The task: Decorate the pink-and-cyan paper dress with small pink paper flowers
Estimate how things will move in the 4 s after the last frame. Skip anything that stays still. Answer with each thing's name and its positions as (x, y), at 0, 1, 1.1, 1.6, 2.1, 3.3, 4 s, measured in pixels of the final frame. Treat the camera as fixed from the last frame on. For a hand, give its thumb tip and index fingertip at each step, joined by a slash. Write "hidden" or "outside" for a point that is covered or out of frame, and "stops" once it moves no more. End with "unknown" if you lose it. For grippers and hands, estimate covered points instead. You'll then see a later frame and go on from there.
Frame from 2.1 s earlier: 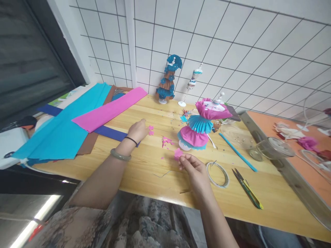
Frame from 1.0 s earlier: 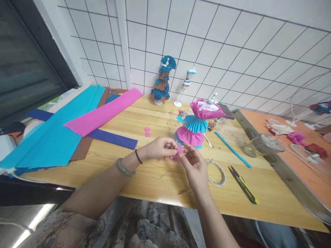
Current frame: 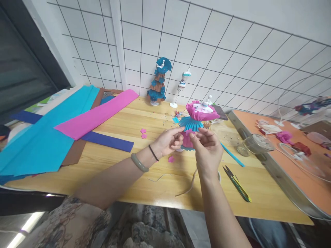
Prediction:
small pink paper flower: (188, 134) (186, 131) (186, 131) (186, 130) (187, 130) (186, 129) (185, 128)
left hand: (184, 129)/(183, 135) (184, 130)/(182, 135) (183, 130)/(182, 135) (179, 123)/(181, 133) (185, 130)/(184, 134) stops
right hand: (192, 134)/(199, 130) (188, 131)/(195, 127) (189, 131)/(194, 127) (187, 131)/(195, 128) (187, 132)/(195, 129) (220, 178)/(222, 176) (220, 177)/(221, 176)

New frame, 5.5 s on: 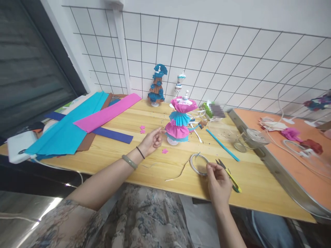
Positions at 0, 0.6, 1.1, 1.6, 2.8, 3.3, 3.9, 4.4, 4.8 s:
small pink paper flower: (164, 130) (156, 130) (164, 132) (185, 136) (183, 126) stops
left hand: (161, 129)/(166, 133) (154, 128)/(158, 131) (161, 132)/(163, 135) (173, 120)/(174, 117) (175, 123)/(175, 123) (172, 120)/(174, 121) stops
right hand: (208, 167)/(210, 166) (212, 167)/(212, 166) (211, 168)/(212, 168) (186, 139)/(183, 138) (179, 123)/(183, 134) (178, 123)/(182, 132) stops

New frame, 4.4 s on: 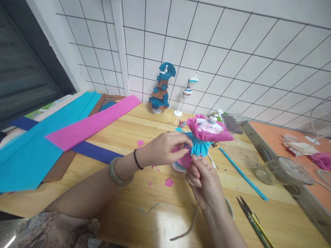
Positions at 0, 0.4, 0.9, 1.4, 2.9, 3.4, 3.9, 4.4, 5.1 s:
pink-and-cyan paper dress on a stand: (199, 144) (199, 144) (199, 144) (199, 144) (199, 144) (199, 144) (199, 144) (196, 143) (186, 128)
small pink paper flower: (198, 158) (197, 158) (197, 157) (193, 158) (186, 150) (179, 134) stops
left hand: (187, 150)/(191, 151) (187, 150)/(189, 153) (188, 150)/(189, 149) (184, 156)/(185, 152) (183, 155)/(181, 156) (193, 181)/(183, 183) (199, 199)/(182, 191) (200, 206)/(184, 199) (199, 207)/(185, 199)
right hand: (193, 156)/(198, 167) (193, 156)/(198, 168) (192, 156)/(196, 167) (194, 156)/(196, 166) (193, 156)/(195, 162) (199, 164)/(191, 163) (243, 148)/(247, 135) (210, 111)/(211, 117) (200, 95)/(196, 101)

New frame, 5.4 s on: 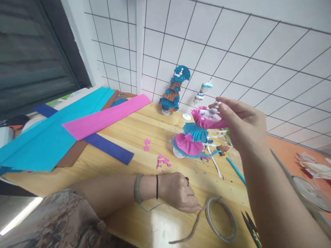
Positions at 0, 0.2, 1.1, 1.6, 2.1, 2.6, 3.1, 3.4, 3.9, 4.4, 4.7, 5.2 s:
thin roll of white double-sided tape: (221, 220) (221, 220) (230, 198) (232, 199) (232, 199) (232, 199) (232, 199) (236, 198) (220, 192) (217, 193) stops
left hand: (202, 211)/(187, 201) (201, 211)/(187, 200) (196, 201)/(184, 196) (196, 196)/(184, 192) (193, 180)/(182, 177) (173, 151)/(164, 161) (209, 239)/(201, 226) (191, 190)/(190, 193) (178, 169)/(177, 170) (176, 163)/(180, 158) (178, 171)/(187, 168) (183, 175)/(181, 177)
right hand: (221, 106)/(217, 101) (257, 114)/(256, 104) (235, 219)/(229, 195) (235, 181)/(234, 162) (216, 181)/(206, 175) (226, 165)/(225, 168) (218, 168)/(215, 170) (211, 168)/(208, 169) (196, 180)/(194, 180) (192, 179)/(192, 182) (191, 181)/(193, 184) (190, 181)/(195, 184)

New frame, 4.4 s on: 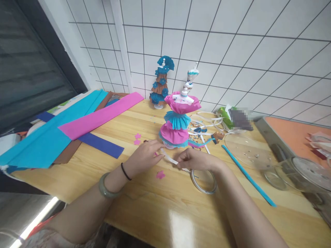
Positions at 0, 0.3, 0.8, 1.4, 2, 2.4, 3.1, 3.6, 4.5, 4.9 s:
thin roll of white double-sided tape: (203, 180) (204, 181) (204, 182) (202, 179) (200, 175) stops
left hand: (161, 153)/(167, 148) (164, 160)/(174, 157) (169, 164)/(169, 167) (170, 162)/(173, 158) (172, 163)/(174, 155) (174, 162)/(175, 155) (174, 163)/(176, 154) (174, 163)/(176, 155) (173, 163)/(176, 155) (174, 164)/(174, 162)
right hand: (178, 167)/(180, 171) (177, 170)/(181, 173) (177, 170)/(183, 172) (180, 167)/(180, 170) (181, 162)/(181, 159) (180, 164)/(180, 167) (177, 161)/(177, 166) (178, 163)/(176, 169) (178, 159)/(180, 166) (179, 162)/(181, 167)

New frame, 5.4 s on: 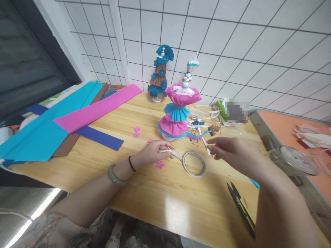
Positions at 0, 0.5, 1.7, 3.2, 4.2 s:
yellow-and-black thread snips: (242, 209) (241, 203) (184, 165) (183, 165) (182, 164)
left hand: (174, 154)/(174, 151) (173, 154)/(175, 150) (173, 154)/(175, 152) (175, 162)/(179, 154) (175, 152)/(175, 155)
right hand: (211, 147)/(207, 147) (244, 211)/(239, 213) (185, 169)/(180, 166) (183, 168)/(178, 162) (179, 166)/(175, 161)

